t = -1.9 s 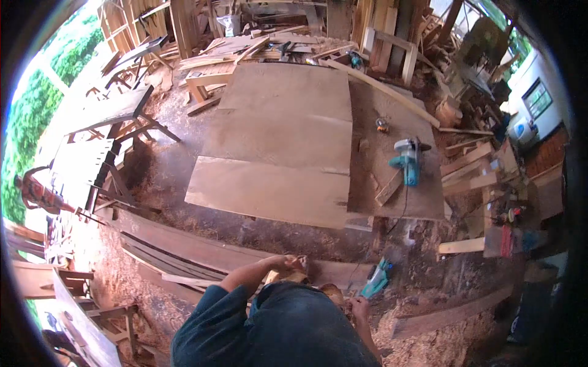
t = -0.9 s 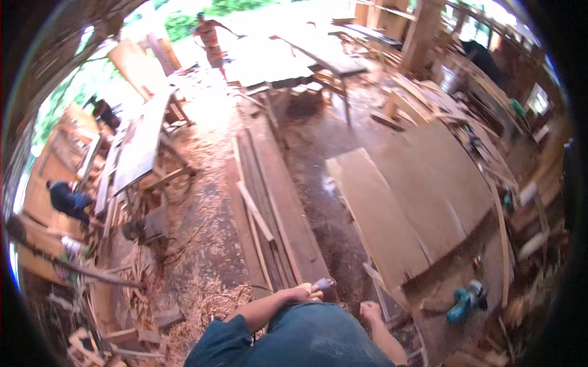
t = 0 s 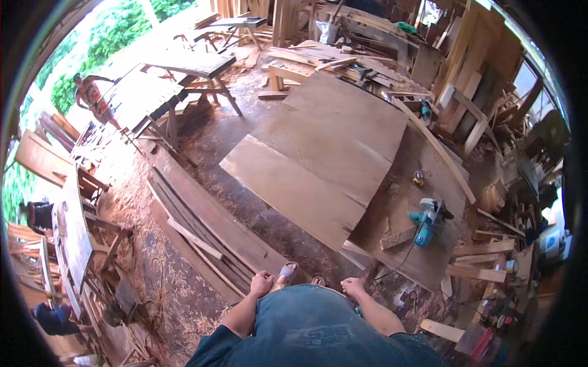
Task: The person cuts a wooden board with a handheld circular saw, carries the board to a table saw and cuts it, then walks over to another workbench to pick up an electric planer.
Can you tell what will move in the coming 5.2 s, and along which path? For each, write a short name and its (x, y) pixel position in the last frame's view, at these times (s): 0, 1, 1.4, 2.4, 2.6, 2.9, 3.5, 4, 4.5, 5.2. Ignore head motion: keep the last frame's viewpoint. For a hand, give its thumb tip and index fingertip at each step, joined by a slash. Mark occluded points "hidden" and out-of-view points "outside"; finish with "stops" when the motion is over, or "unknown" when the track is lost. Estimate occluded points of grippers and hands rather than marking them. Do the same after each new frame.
left hand: (274, 277)/(270, 277) (265, 282)/(264, 280) (268, 280)/(265, 281) (268, 281)/(266, 279) (269, 281)/(266, 279) (271, 281)/(269, 280) (292, 277)/(290, 276) (319, 307)/(321, 305) (361, 315)/(357, 312) (431, 213)/(429, 217)
right hand: (341, 282)/(341, 283) (336, 280)/(337, 282) (334, 278)/(335, 281) (337, 276)/(338, 277) (336, 276)/(336, 276) (327, 274)/(328, 276) (339, 256)/(337, 257) (339, 317)/(342, 309) (388, 333)/(387, 333) outside

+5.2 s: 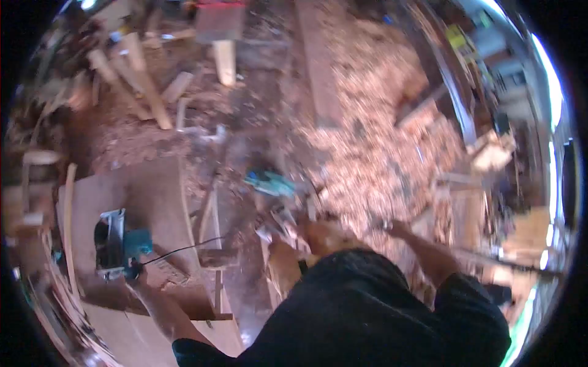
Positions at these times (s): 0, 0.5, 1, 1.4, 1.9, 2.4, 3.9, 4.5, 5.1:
teal circular saw: (121, 246) (123, 233) (205, 166) (420, 140) (457, 159) (478, 145) (477, 124) stops
left hand: (115, 265)/(120, 260) (115, 240)/(117, 237) (199, 180)/(182, 169) (438, 154)/(434, 127) (467, 156)/(466, 150) (484, 144)/(483, 140) (476, 132)/(474, 128) (459, 193)/(455, 192) (451, 202)/(446, 204)
right hand: (381, 229)/(386, 226) (376, 249)/(378, 249) (386, 276)/(387, 276) (399, 248)/(399, 248) (437, 230)/(432, 232) (441, 213)/(439, 213) (464, 134)/(464, 135) (457, 164)/(456, 164) (438, 171)/(436, 170)

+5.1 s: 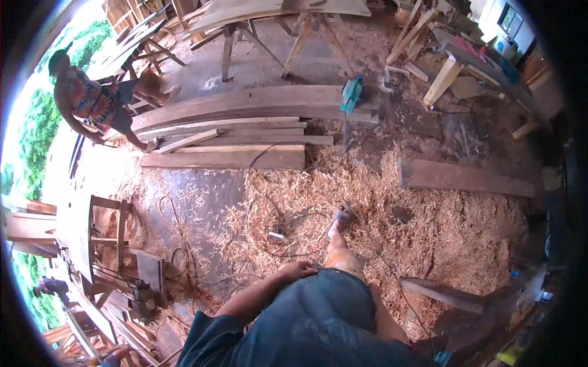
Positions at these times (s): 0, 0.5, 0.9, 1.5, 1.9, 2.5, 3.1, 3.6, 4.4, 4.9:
green electric planer: (352, 94) (352, 94) (352, 94) (352, 94) (352, 94) (352, 92) (387, 51) (411, 3) outside outside
left hand: (316, 272)/(311, 269) (317, 205)/(308, 207) (321, 172)/(316, 174) (322, 137)/(319, 141) (346, 122)/(342, 129) (385, 98)/(384, 102) (392, 78)/(387, 80) (372, 127)/(372, 131) (413, 50)/(416, 53) (420, 54)/(420, 57)
right hand: (364, 285)/(364, 286) (396, 186)/(396, 191) (393, 204)/(394, 210) (392, 116)/(392, 120) (379, 74)/(379, 75) (349, 82)/(350, 87) (385, 32)/(383, 33) (410, 18)/(409, 18) outside outside

